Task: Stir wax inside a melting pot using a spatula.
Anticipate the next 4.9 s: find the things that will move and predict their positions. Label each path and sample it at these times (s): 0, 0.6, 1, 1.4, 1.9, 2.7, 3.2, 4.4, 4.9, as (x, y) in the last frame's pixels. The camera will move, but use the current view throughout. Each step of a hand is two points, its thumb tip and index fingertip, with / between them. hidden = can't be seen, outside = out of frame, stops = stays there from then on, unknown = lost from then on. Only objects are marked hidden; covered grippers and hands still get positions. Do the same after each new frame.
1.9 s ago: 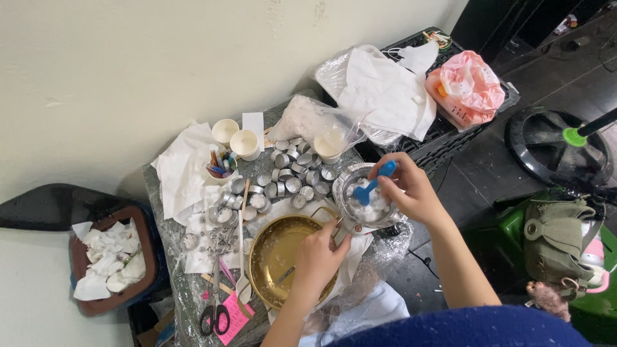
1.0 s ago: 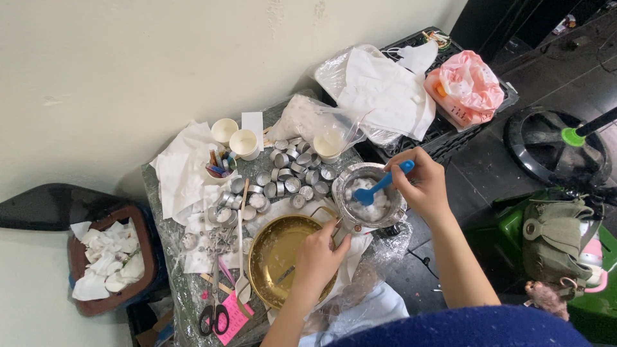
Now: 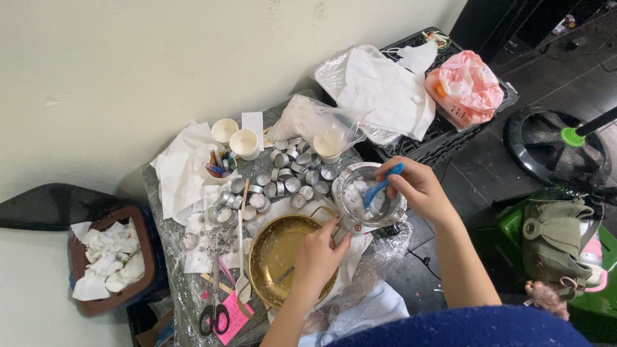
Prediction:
blue silicone spatula: (383, 184) (384, 174) (391, 183) (388, 185) (392, 179) (408, 182) (403, 175) (403, 174) (376, 189)
left hand: (350, 236)/(340, 223) (350, 235)/(339, 221) (350, 236)/(340, 220) (350, 236)/(339, 220) (346, 230)/(329, 210) (347, 233)/(338, 212) stops
right hand: (390, 176)/(381, 178) (395, 163)/(389, 158) (391, 163)/(391, 163) (402, 166)/(398, 172) (408, 169)/(401, 168) (433, 160)/(433, 163) (406, 166)/(414, 162) (413, 162)/(422, 159) (379, 188)/(378, 182)

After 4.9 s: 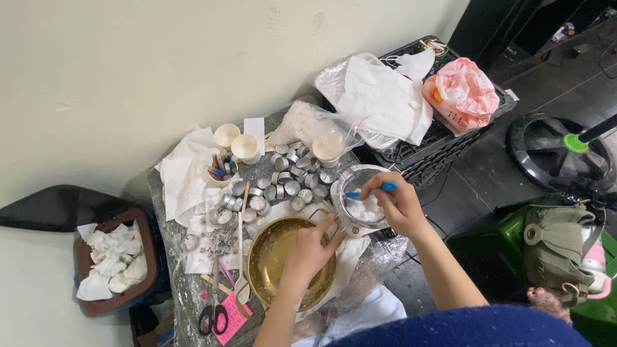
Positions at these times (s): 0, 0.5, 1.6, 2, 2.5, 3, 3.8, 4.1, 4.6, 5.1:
blue silicone spatula: (372, 191) (410, 188) (375, 197) (401, 163) (384, 177) (391, 173) (398, 167) (400, 162) (400, 166) (402, 167)
right hand: (376, 190)/(374, 184) (417, 175)/(425, 179) (377, 201)/(375, 193) (406, 160)/(407, 153) (387, 178)/(384, 172) (394, 176)/(389, 169) (397, 171)/(401, 163) (398, 166)/(403, 157) (400, 171)/(402, 163) (401, 172)/(399, 163)

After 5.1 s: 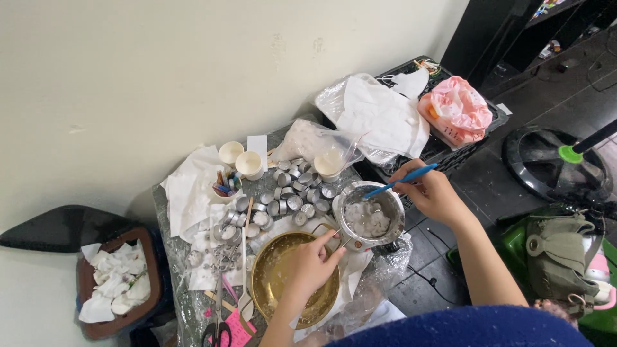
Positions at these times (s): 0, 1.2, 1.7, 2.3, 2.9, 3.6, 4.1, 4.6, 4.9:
blue silicone spatula: (400, 181) (423, 173) (421, 169) (419, 178) (412, 181) (411, 186) (411, 180) (407, 209) (412, 198)
right hand: (399, 186)/(397, 178) (423, 168)/(427, 162) (424, 166)/(431, 161) (426, 173)/(431, 169) (419, 175)/(423, 171) (416, 181)/(422, 177) (415, 177)/(422, 174) (399, 203)/(408, 204) (421, 190)/(423, 186)

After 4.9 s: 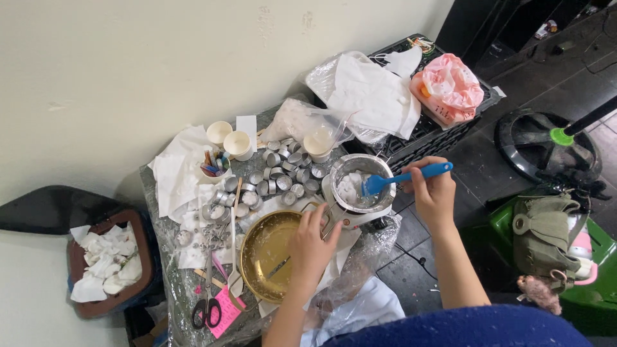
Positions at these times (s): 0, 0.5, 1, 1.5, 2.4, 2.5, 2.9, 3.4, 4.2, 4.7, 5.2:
blue silicone spatula: (407, 177) (393, 190) (387, 190) (393, 188) (392, 188) (392, 189) (393, 189) (412, 186) (387, 201) (389, 181) (385, 184)
left hand: (339, 224)/(325, 205) (333, 225)/(316, 204) (383, 254)/(384, 246) (382, 250)/(385, 232) (386, 259)/(383, 230) (385, 258)/(382, 230) (379, 257)/(375, 233) (330, 223)/(318, 201) (332, 222)/(321, 205) stops
right hand: (415, 168)/(418, 165) (402, 187)/(399, 186) (394, 180)/(390, 188) (406, 174)/(396, 185) (403, 174)/(395, 186) (403, 174)/(396, 186) (403, 174)/(396, 185) (425, 182)/(412, 184) (392, 192)/(384, 198) (402, 168)/(391, 176) (400, 171)/(387, 182)

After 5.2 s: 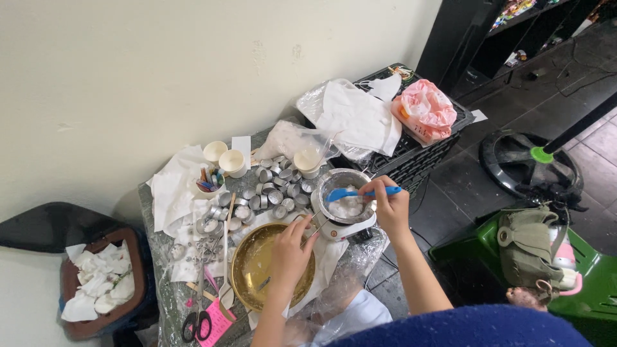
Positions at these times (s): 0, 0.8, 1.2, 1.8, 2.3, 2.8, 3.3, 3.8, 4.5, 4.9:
blue silicone spatula: (364, 193) (361, 193) (356, 192) (376, 186) (377, 188) (371, 202) (367, 177) (368, 204) (362, 197) (356, 190)
left hand: (317, 234)/(309, 215) (325, 239)/(316, 220) stops
right hand: (377, 181)/(367, 191) (369, 185)/(362, 191) (362, 188)/(363, 185) (385, 179)/(386, 179) (388, 182)/(387, 181) (377, 194)/(379, 190) (374, 168)/(375, 167) (373, 195)/(372, 197) (370, 196)/(362, 187) (368, 183)/(363, 174)

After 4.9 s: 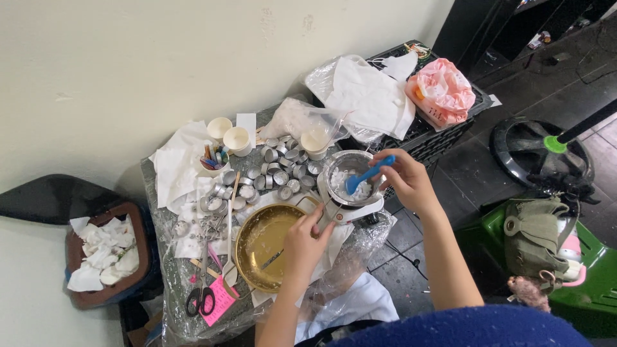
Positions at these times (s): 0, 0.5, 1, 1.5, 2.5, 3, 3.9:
blue silicone spatula: (369, 173) (358, 161) (363, 168) (359, 156) (370, 157) (363, 163) (368, 178)
right hand: (382, 167)/(378, 157) (360, 141)/(358, 139) (371, 148)/(368, 146) (366, 137)/(365, 134) (371, 142)/(385, 145) (367, 153)/(364, 149) (370, 165)/(368, 170)

